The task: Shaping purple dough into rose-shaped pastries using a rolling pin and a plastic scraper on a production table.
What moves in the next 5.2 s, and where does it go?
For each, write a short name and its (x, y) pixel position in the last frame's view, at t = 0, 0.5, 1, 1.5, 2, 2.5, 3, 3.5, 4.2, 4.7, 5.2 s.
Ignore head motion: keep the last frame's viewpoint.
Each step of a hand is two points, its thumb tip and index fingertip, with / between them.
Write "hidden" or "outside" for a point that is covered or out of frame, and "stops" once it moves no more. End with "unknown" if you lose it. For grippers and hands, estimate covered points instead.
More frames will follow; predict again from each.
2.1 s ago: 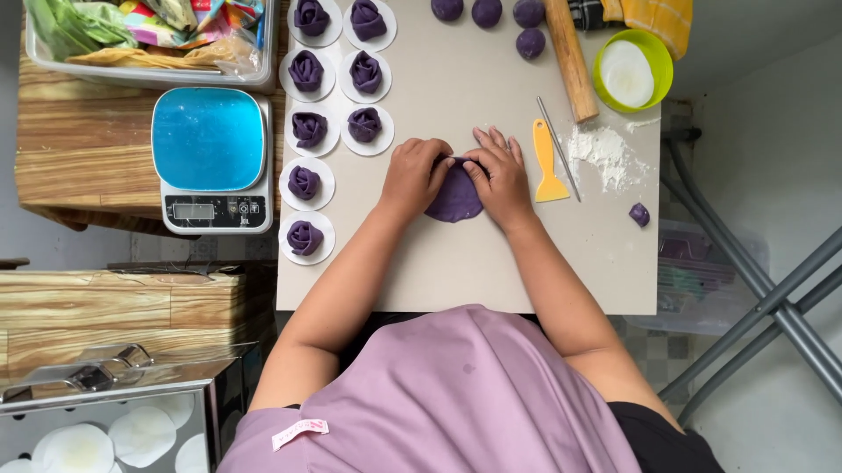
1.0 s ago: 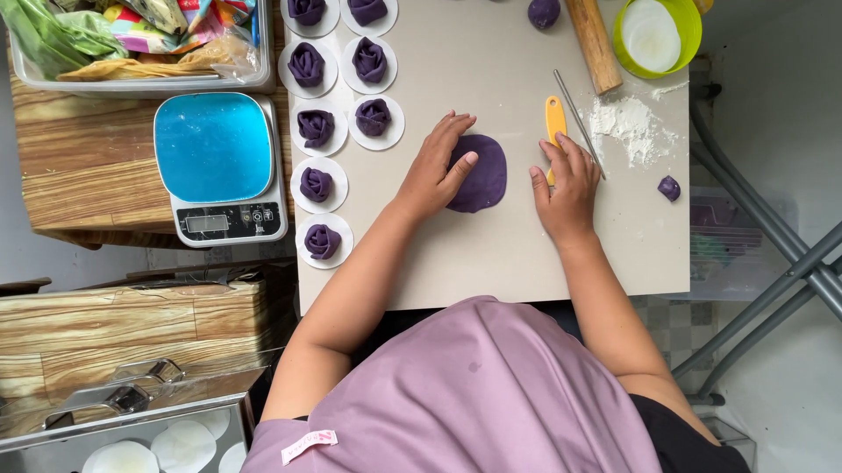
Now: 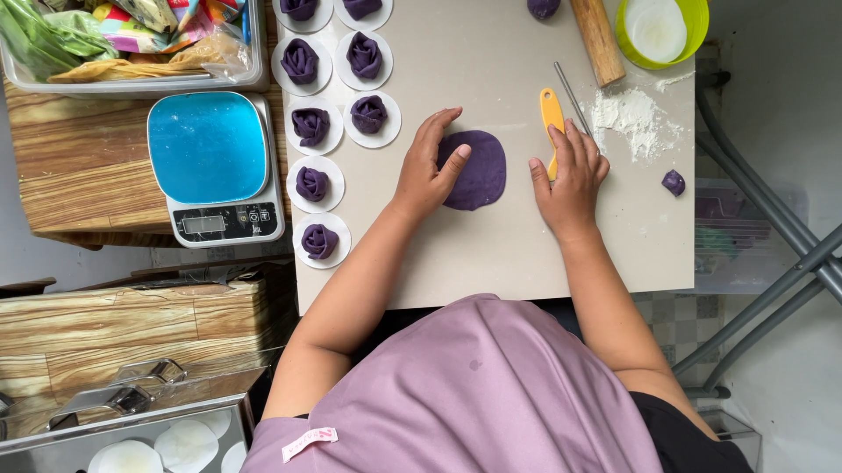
yellow plastic scraper: (554, 131) (554, 131) (551, 132) (537, 142) (542, 148) (537, 152) (552, 146) (557, 141) (541, 137) stops
right hand: (535, 158)/(549, 130) (532, 157)/(546, 130) (532, 157)/(544, 131) (529, 159)/(534, 138) (543, 162)/(557, 125) (544, 163)/(549, 130) (548, 156)/(554, 149) (539, 139)/(570, 120) (518, 141)/(537, 119) (518, 143)/(530, 123) (517, 144)/(523, 127)

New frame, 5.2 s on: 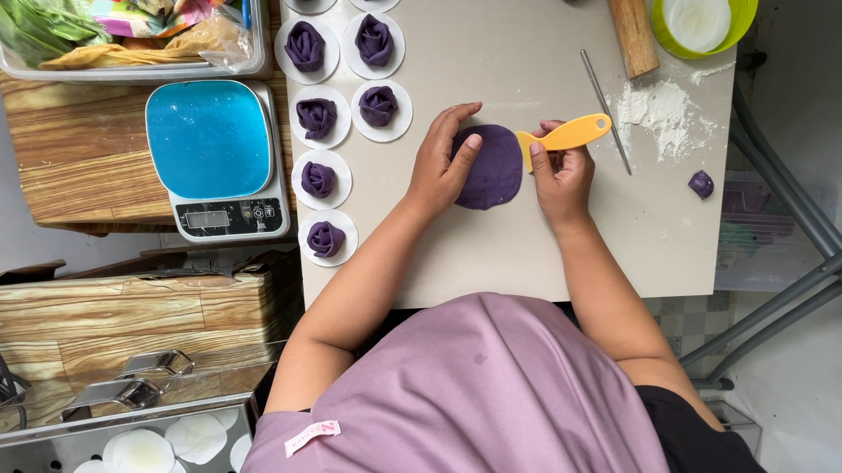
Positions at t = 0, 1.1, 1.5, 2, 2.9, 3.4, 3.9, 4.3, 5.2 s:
left hand: (475, 135)/(479, 105) (477, 135)/(481, 106) (480, 137)/(480, 105) (481, 138)/(480, 106) (481, 139)/(480, 106) (481, 137)/(481, 106) (485, 138)/(483, 107) (487, 141)/(483, 107) (491, 147)/(483, 108)

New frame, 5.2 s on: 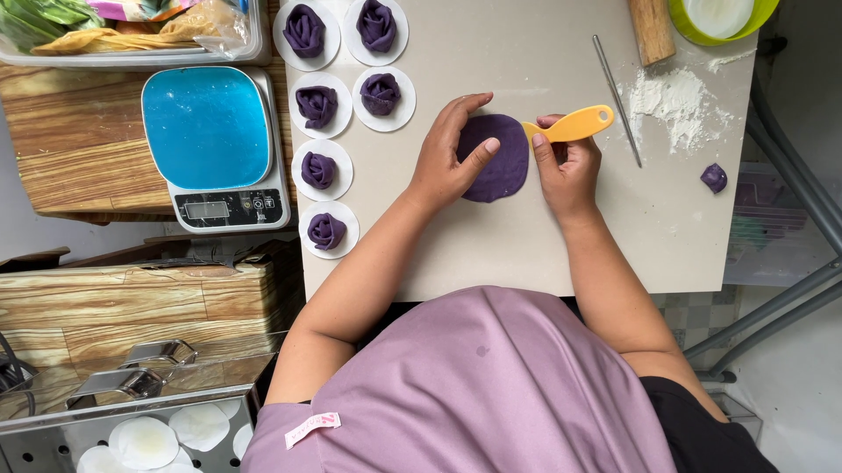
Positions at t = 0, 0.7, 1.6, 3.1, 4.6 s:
yellow plastic scraper: (564, 129) (566, 129) (559, 156) (540, 157) (553, 172)
left hand: (496, 139)/(489, 98) (490, 140)/(486, 107) (476, 133)/(471, 121) (485, 156)/(483, 154) (476, 135)/(473, 102)
right hand: (541, 135)/(543, 124) (540, 136)/(544, 125) (544, 139)/(529, 146) (520, 149)/(519, 139) (541, 167)/(541, 143)

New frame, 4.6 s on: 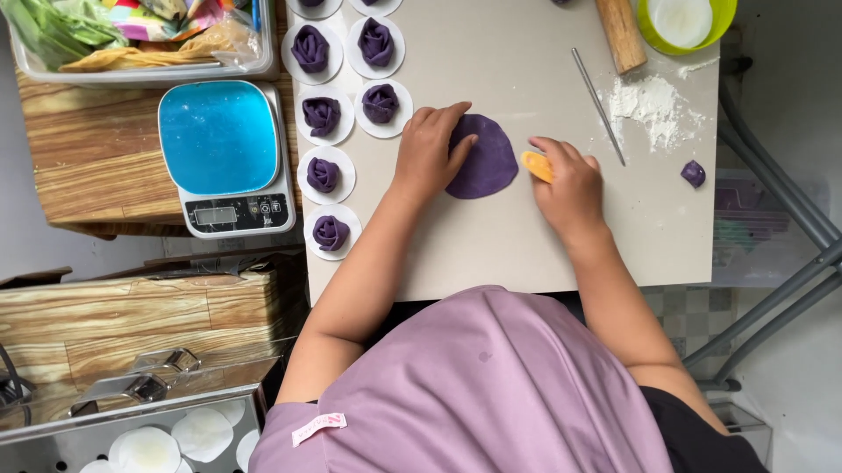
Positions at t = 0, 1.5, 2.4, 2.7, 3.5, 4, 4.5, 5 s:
yellow plastic scraper: (543, 168) (509, 147) (537, 160) (528, 161) (528, 157) (565, 158) (582, 148) (579, 145)
left hand: (471, 137)/(466, 107) (453, 159)/(453, 155) (497, 201)/(486, 119) (498, 222)/(495, 123) (527, 197)/(512, 135) (526, 199)/(532, 149) (526, 192)/(527, 154) (524, 190)/(521, 143)
right hand: (532, 164)/(531, 141) (499, 139)/(499, 137) (531, 158)/(530, 135) (523, 155)/(520, 138) (520, 153)/(521, 134) (556, 150)/(546, 131) (575, 138)/(562, 121) (572, 133)/(560, 120)

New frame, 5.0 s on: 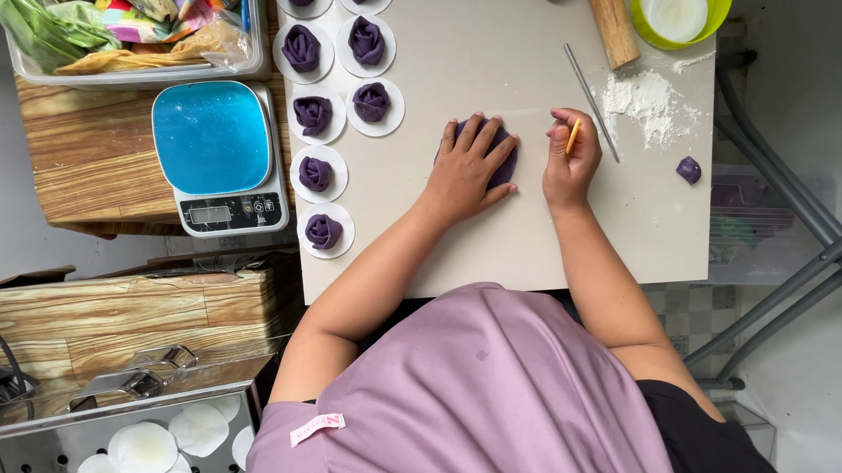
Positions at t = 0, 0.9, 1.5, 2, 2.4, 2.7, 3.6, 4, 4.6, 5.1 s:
left hand: (518, 185)/(516, 138) (517, 187)/(523, 147) (511, 181)/(515, 159) (519, 190)/(527, 147) (521, 190)/(530, 151) (515, 187)/(528, 161) (516, 184)/(526, 162) (516, 185)/(523, 165) stops

